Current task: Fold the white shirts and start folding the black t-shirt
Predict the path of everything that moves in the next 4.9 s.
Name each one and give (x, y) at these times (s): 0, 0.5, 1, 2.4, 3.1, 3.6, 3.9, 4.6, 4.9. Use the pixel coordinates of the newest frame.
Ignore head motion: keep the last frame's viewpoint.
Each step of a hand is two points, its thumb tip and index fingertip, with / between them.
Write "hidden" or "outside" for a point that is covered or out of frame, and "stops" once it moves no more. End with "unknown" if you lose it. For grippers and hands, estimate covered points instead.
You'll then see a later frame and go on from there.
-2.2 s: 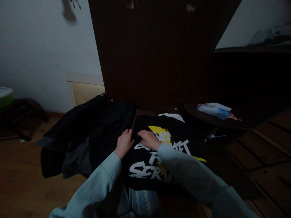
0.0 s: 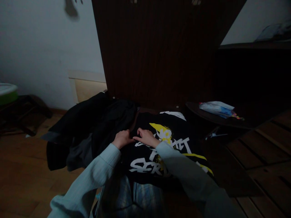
left hand: (133, 140)/(129, 136) (136, 137)/(138, 137) (133, 151)/(132, 153) (122, 160)/(121, 164) (137, 136)/(141, 130) (136, 135)/(141, 132) (138, 135)/(141, 134) (136, 134)/(132, 132) (131, 132)/(127, 128)
right hand: (134, 138)/(138, 135) (145, 137)/(143, 136) (147, 130)/(143, 128) (135, 124)/(139, 117) (136, 123)/(139, 118) (143, 116)/(145, 115) (146, 114)/(146, 112) (141, 115)/(142, 115) (140, 113)/(138, 114)

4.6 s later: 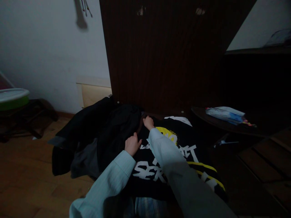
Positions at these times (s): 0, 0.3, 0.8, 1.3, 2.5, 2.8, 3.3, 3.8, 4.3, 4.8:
black t-shirt with white and yellow print: (168, 156) (164, 155) (156, 152) (160, 153) (158, 153) stops
left hand: (140, 140)/(136, 137) (135, 138)/(131, 133) (129, 139)/(135, 132) (146, 134)/(146, 128) stops
right hand: (145, 119)/(146, 119) (144, 117)/(141, 118) (135, 122)/(134, 117) (186, 124)/(184, 122) (166, 119)/(165, 119) (162, 120)/(164, 116) (191, 125)/(189, 123) (200, 134)/(204, 139) (199, 132)/(200, 137) (194, 124)/(196, 123)

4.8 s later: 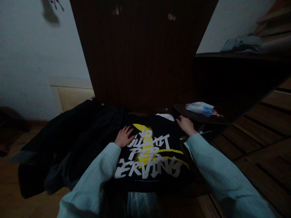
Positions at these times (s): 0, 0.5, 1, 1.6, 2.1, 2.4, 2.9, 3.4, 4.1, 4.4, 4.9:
left hand: (134, 136)/(133, 129) (134, 136)/(133, 129) (134, 136)/(133, 129) (134, 137)/(134, 132) (134, 135)/(134, 136) (133, 138)/(135, 136) (147, 143)/(147, 136) stops
right hand: (176, 119)/(178, 118) (155, 133)/(155, 132) (151, 136)/(150, 135) (152, 123)/(149, 122) (145, 136)/(145, 136) (142, 132)/(142, 132) (151, 118)/(149, 118) (155, 119)/(153, 118) (171, 145)/(170, 139) (176, 142)/(174, 140) (175, 141)/(171, 141)

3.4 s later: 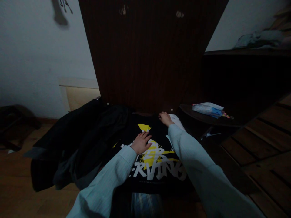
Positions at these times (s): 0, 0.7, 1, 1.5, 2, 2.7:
left hand: (151, 144)/(152, 137) (151, 144)/(151, 136) (151, 144)/(151, 136) (151, 144)/(152, 137) (151, 145)/(151, 135) (129, 145)/(128, 140)
right hand: (160, 119)/(158, 119) (176, 147)/(176, 141) (182, 144)/(180, 141) (181, 143)/(176, 143) (175, 140)/(173, 138) (141, 135)/(143, 137)

